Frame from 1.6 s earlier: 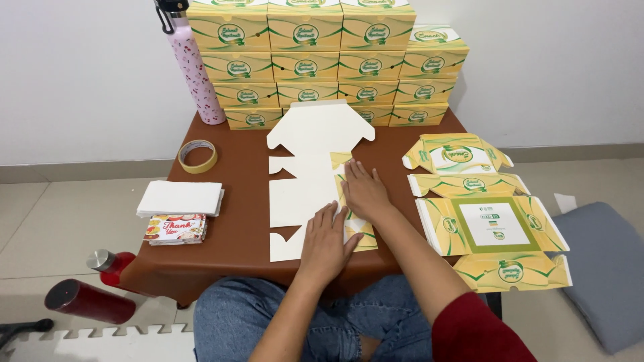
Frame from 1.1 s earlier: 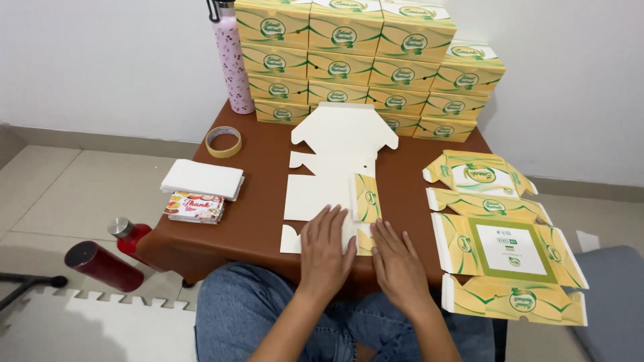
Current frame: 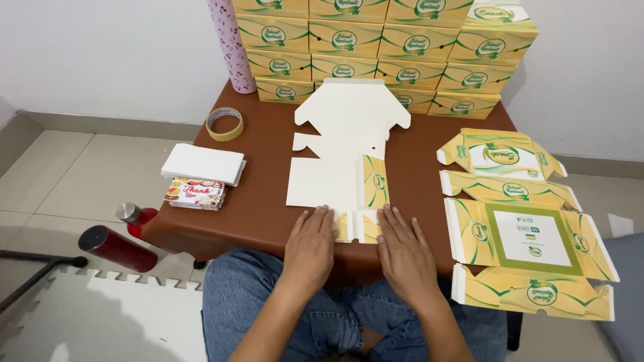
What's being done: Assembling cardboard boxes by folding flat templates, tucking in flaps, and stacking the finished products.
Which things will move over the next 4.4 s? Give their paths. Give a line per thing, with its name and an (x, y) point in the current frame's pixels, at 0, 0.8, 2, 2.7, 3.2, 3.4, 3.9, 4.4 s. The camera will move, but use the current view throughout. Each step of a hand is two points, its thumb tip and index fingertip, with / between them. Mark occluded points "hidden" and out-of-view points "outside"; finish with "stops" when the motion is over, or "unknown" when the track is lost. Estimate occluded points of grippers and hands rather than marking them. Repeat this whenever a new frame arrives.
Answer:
yellow cardboard snack box: (342, 166) (351, 161) (354, 162) (356, 163) (350, 200) (349, 195) (349, 193) (347, 188)
left hand: (333, 231)/(329, 212) (332, 230)/(327, 200) (343, 176)/(300, 135) (350, 155)/(343, 130) (344, 178)/(335, 163) (331, 165)/(329, 163) (322, 158)/(289, 147) (322, 159)/(327, 140)
right hand: (379, 238)/(383, 212) (376, 233)/(370, 204) (345, 226)/(344, 201) (345, 228)/(345, 202) (336, 284)/(339, 250) (378, 238)/(358, 220) (379, 163)/(408, 152) (379, 166)/(361, 148)

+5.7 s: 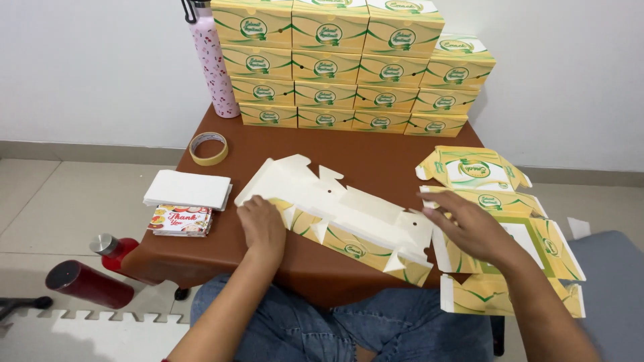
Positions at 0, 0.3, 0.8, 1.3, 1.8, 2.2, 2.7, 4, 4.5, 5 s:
yellow cardboard snack box: (332, 216) (326, 220) (324, 222) (321, 221) (314, 220) (326, 213) (346, 204) (324, 214) (324, 211) (331, 209)
left hand: (271, 207)/(260, 211) (249, 239)/(240, 250) (353, 250)/(349, 214) (361, 242)/(359, 243) (363, 245)/(362, 250) (364, 259)/(370, 267) (313, 230)/(332, 214) (314, 271)/(311, 263) (322, 264)/(313, 246) (322, 257)/(314, 255)
right hand: (428, 207)/(423, 195) (420, 269)/(422, 233) (424, 256)/(413, 254) (407, 246)/(403, 244) (393, 249)/(386, 250) (431, 224)/(402, 207) (417, 239)/(393, 223) (338, 249)/(339, 253) (342, 248)/(338, 249) (380, 223)/(376, 214)

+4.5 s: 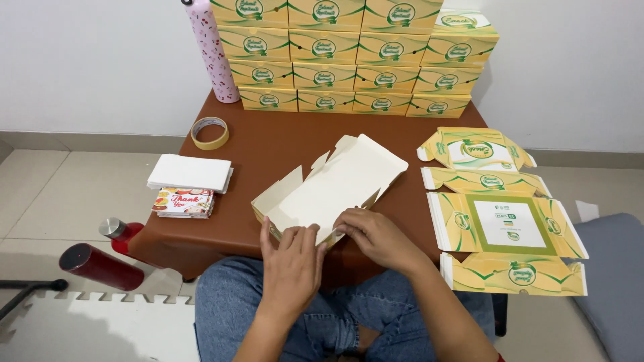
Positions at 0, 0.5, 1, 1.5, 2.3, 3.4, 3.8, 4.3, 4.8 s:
yellow cardboard snack box: (326, 191) (333, 189) (334, 185) (338, 187) (332, 182) (352, 183) stops
left hand: (324, 243)/(315, 226) (324, 237)/(316, 235) (322, 228)/(316, 230) (324, 229)/(317, 234) (307, 227)/(308, 214) (300, 195)/(305, 193) (315, 198)/(321, 197) (319, 201)/(321, 201) (347, 214)/(349, 214)
right hand: (345, 229)/(340, 229) (382, 203)/(378, 193) (386, 214)/(373, 210) (363, 213)/(357, 211) (385, 198)/(361, 191) (358, 226)/(362, 232) (360, 225)/(362, 230) (364, 224)/(365, 228) (357, 223)/(360, 226)

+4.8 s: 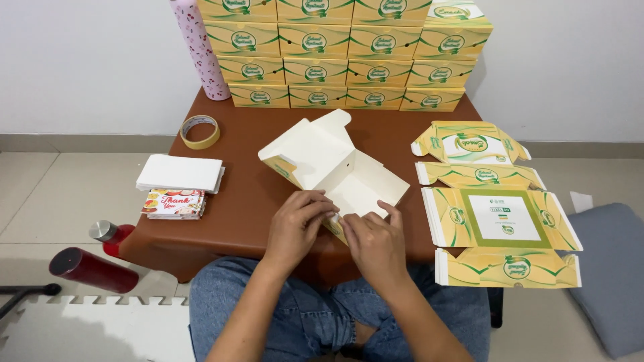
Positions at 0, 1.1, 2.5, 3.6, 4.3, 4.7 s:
yellow cardboard snack box: (337, 177) (327, 165) (327, 165) (328, 164) (336, 164) (335, 163)
white paper napkin: (180, 172) (180, 172) (158, 160) (329, 169) (333, 187) (333, 187)
left hand: (333, 212)/(335, 212) (280, 211)/(273, 186) (183, 176)/(182, 174) (301, 176)/(309, 177) (316, 149)/(321, 142) (287, 127)/(291, 110)
right hand: (344, 221)/(347, 224) (341, 210)/(334, 196) (227, 151)/(220, 150) (353, 163)/(349, 168) (356, 128)/(348, 125) (372, 112)/(368, 103)

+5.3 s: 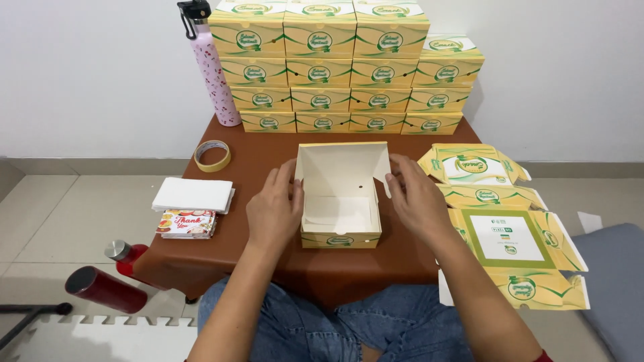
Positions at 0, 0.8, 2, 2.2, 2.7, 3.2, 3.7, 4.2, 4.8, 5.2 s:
yellow cardboard snack box: (341, 199) (344, 208) (343, 208) (345, 207) (328, 207) (327, 199) stops
left hand: (294, 183)/(295, 162) (301, 213)/(294, 176) (304, 209)/(296, 182) (307, 209)/(300, 185) (296, 191)/(283, 179) (354, 231)/(356, 214) (356, 230)/(354, 217) (355, 229)/(353, 215) (356, 228)/(354, 215) (355, 221)/(354, 213)
right hand: (390, 177)/(389, 159) (384, 199)/(377, 173) (383, 198)/(379, 172) (383, 199)/(380, 172) (366, 214)/(367, 188) (371, 202)/(372, 179) (371, 210)/(371, 186) (369, 206)/(365, 183) (368, 217)/(363, 190) (361, 215)/(361, 188)

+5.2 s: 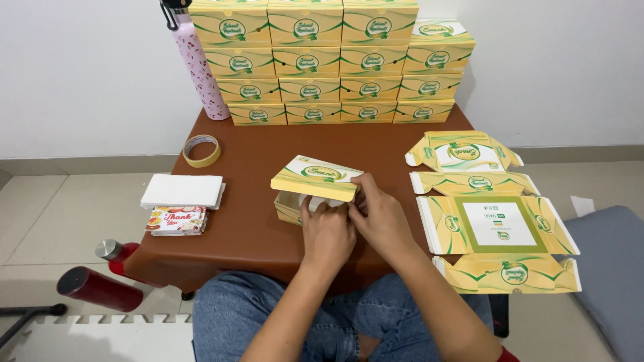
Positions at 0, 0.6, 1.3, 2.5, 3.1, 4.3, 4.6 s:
yellow cardboard snack box: (315, 192) (315, 192) (320, 194) (322, 186) (315, 186) (325, 201) (347, 201)
left hand: (347, 214)/(345, 207) (349, 214)/(347, 211) (355, 208)/(347, 208) (335, 219)/(336, 214) (330, 217)/(329, 213) (296, 209)/(282, 184) (320, 243)/(309, 215)
right hand: (352, 208)/(351, 182) (356, 206)/(353, 177) (365, 209)/(363, 183) (366, 200)/(349, 191) (333, 196)/(344, 198) (360, 220)/(354, 205) (402, 192)/(385, 169)

